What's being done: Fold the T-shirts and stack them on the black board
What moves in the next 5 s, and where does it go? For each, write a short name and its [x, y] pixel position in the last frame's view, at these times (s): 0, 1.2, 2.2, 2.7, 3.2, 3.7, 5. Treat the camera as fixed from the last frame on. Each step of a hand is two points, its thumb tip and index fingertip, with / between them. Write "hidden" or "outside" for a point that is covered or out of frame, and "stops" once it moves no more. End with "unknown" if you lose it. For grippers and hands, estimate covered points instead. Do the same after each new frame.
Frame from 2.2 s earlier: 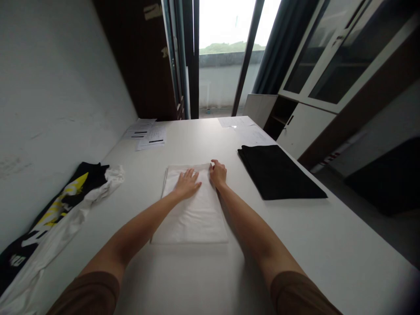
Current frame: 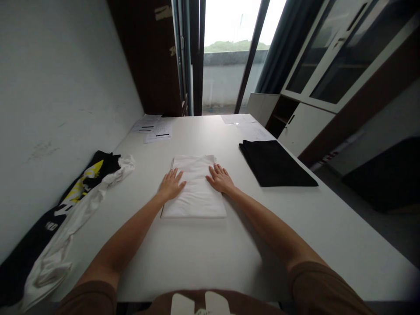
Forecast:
left hand: [184, 182]/[182, 172] [182, 194]/[183, 183] [199, 213]/[196, 188] [170, 209]/[171, 190] [192, 183]/[190, 172] [187, 171]/[187, 162] [177, 168]/[176, 161]
right hand: [208, 177]/[210, 167] [194, 212]/[193, 193] [201, 205]/[200, 187] [223, 208]/[220, 189] [194, 182]/[194, 171] [205, 168]/[206, 160] [199, 161]/[201, 154]

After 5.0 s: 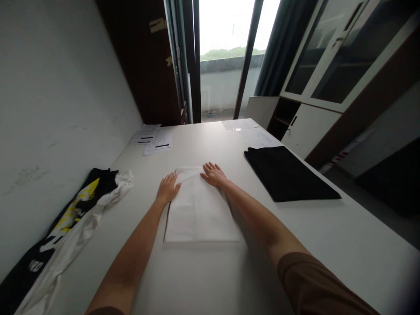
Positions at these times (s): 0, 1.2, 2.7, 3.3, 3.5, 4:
left hand: [179, 184]/[177, 176] [195, 180]/[192, 174] [186, 195]/[183, 183] [192, 217]/[194, 202] [187, 220]/[188, 204] [193, 236]/[190, 212]
right hand: [202, 174]/[204, 166] [208, 183]/[211, 173] [207, 185]/[209, 175] [201, 213]/[203, 196] [210, 218]/[212, 200] [200, 235]/[204, 212]

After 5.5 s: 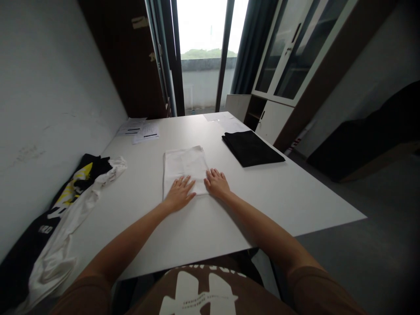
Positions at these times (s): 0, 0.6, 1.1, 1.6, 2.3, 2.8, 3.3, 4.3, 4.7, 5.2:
left hand: [195, 193]/[195, 181] [195, 166]/[190, 158] [191, 154]/[187, 150] [192, 163]/[188, 157] [203, 215]/[202, 195] [203, 196]/[199, 181] [198, 174]/[192, 165] [193, 155]/[188, 150] [196, 170]/[190, 162] [202, 193]/[197, 179]
right hand: [206, 179]/[207, 171] [205, 182]/[207, 172] [203, 185]/[202, 176] [204, 177]/[200, 174] [211, 170]/[209, 167] stops

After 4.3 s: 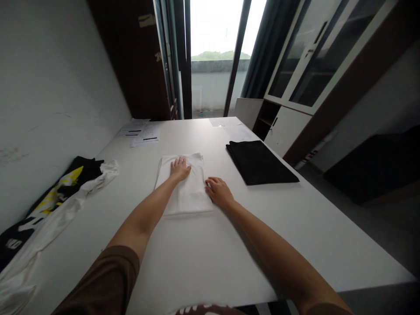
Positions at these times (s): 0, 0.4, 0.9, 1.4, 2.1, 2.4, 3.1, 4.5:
left hand: [190, 166]/[185, 160] [190, 184]/[185, 173] [192, 216]/[190, 197] [195, 237]/[193, 216] [193, 191]/[188, 178] [193, 176]/[187, 167] [172, 165]/[170, 160] [180, 178]/[178, 169]
right hand: [207, 187]/[205, 182] [207, 187]/[205, 182] [207, 188]/[205, 182] [207, 188]/[205, 182] [207, 187]/[205, 183] [207, 187]/[205, 183] [201, 184]/[199, 177] [182, 171]/[183, 163]

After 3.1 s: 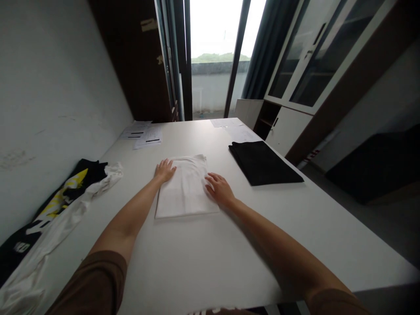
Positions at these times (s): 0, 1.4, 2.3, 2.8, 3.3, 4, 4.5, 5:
left hand: [176, 167]/[173, 161] [184, 179]/[182, 170] [180, 193]/[179, 182] [170, 188]/[166, 178] [196, 215]/[201, 200] [196, 213]/[200, 198] [182, 204]/[190, 195] [187, 197]/[189, 192]
right hand: [206, 185]/[204, 178] [186, 173]/[186, 165] [184, 190]/[184, 179] [200, 189]/[202, 177] [206, 185]/[208, 178] [209, 185]/[203, 186] [205, 191]/[199, 182] [200, 197]/[195, 186]

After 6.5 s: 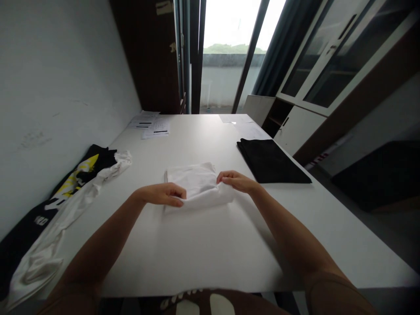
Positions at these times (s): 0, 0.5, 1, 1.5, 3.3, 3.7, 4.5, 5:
folded white T-shirt: [196, 187] [198, 205] [197, 207] [198, 210] hidden [273, 146] [270, 157] [267, 157]
left hand: [184, 207]/[179, 207] [178, 181]/[175, 175] [177, 185]/[173, 173] [186, 175]/[184, 167] [186, 175]/[191, 177] [190, 173]/[194, 175] stops
right hand: [221, 178]/[218, 182] [211, 183]/[212, 173] [209, 178]/[203, 174] [200, 177]/[198, 174] unknown

